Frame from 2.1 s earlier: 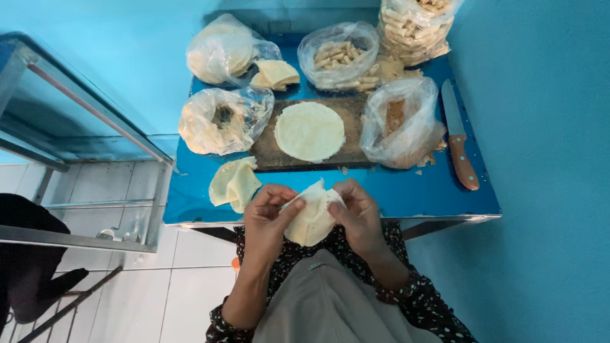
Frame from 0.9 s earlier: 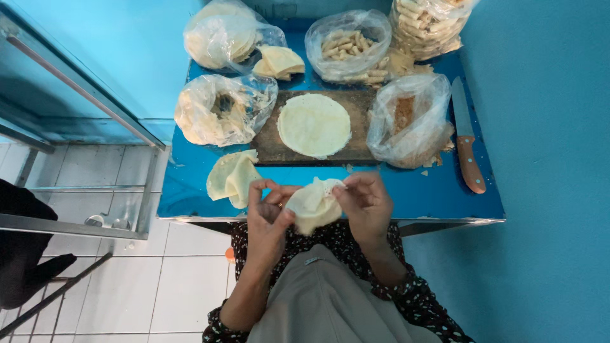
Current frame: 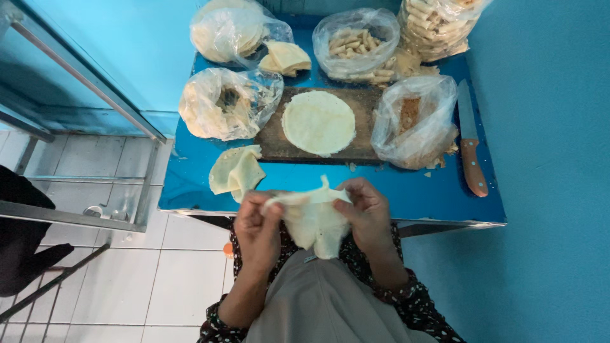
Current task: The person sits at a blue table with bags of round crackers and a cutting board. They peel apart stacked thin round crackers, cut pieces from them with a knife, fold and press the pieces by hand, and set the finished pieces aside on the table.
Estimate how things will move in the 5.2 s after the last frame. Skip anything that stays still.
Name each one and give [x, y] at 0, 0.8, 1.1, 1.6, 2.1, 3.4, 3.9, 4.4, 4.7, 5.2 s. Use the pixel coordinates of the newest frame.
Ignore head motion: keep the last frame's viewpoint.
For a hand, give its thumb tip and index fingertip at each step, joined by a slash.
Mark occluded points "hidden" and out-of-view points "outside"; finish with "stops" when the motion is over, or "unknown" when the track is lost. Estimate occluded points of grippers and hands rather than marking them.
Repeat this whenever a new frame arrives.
thin round pale cracker sheet: [319, 212] [357, 215] [371, 168] [289, 110] [300, 105] [314, 108] [314, 108] hidden hidden hidden
thin round pale cracker sheet: [311, 219] [165, 193] [183, 187] [180, 187] [186, 190] [262, 194] [314, 155] [333, 122] [321, 123] [322, 119]
left hand: [278, 206]/[276, 204] [128, 203]/[141, 182] [152, 190]/[164, 174] [154, 192]/[160, 179] [158, 197]/[164, 184] [243, 190]/[245, 176] [287, 145]/[289, 135] [298, 106]/[306, 98] [299, 93]/[303, 71] [292, 102]/[300, 73]
right hand: [333, 203]/[340, 187] [367, 215]/[364, 204] [363, 152]/[370, 149] [307, 134]/[303, 121] [330, 145]/[320, 132] [328, 177]/[315, 119] [350, 156]/[339, 138] [373, 109]/[369, 113] [334, 105]/[340, 106] [339, 108]/[342, 85]

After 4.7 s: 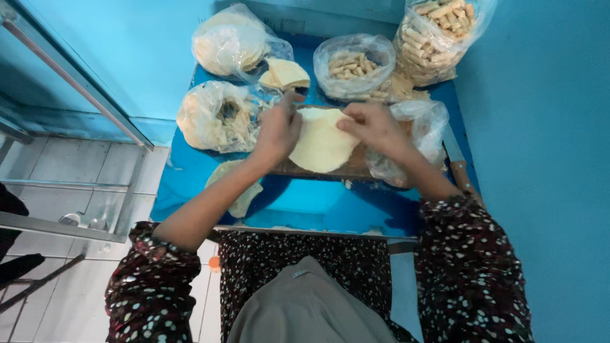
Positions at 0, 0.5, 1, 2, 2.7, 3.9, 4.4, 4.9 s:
thin round pale cracker sheet: [322, 140] [322, 136] [322, 138] [310, 117] stops
thin round pale cracker sheet: [234, 188] [234, 188] [234, 188] [227, 182] [296, 161] [285, 182] [255, 175] [279, 157]
left hand: [302, 111]/[306, 90] [293, 118]/[303, 92] [297, 123]/[299, 105] [145, 208]/[133, 200] [279, 180]/[266, 162] [242, 181]/[278, 168] [219, 185]/[252, 162] [262, 152]/[272, 141]
right hand: [335, 123]/[340, 125] [338, 126]/[342, 105] [344, 129]/[345, 115] [233, 171]/[235, 164] [299, 149]/[289, 136] [297, 143]/[292, 133] [270, 204]/[269, 176] [300, 146]/[297, 131]

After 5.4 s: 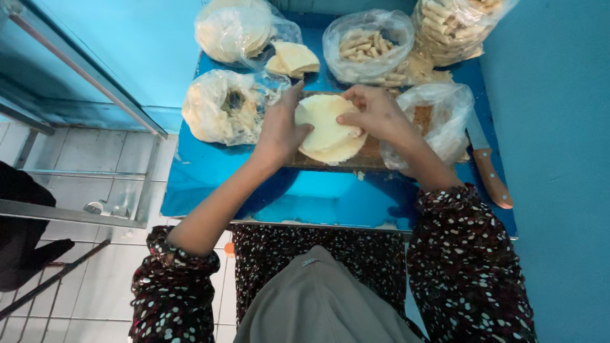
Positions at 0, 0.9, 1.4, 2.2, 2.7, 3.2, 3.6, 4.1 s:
left hand: [311, 127]/[302, 80] [312, 128]/[308, 93] [315, 130]/[314, 112] [310, 125]/[304, 120] [298, 119]/[294, 114] [302, 143]/[313, 127] [300, 141]/[308, 127] [301, 139]/[303, 135]
right hand: [340, 120]/[341, 102] [346, 127]/[341, 97] [347, 127]/[352, 95] [342, 143]/[342, 139] [326, 141]/[327, 137] [326, 146]/[328, 139] [325, 143]/[327, 139] [328, 157]/[327, 147]

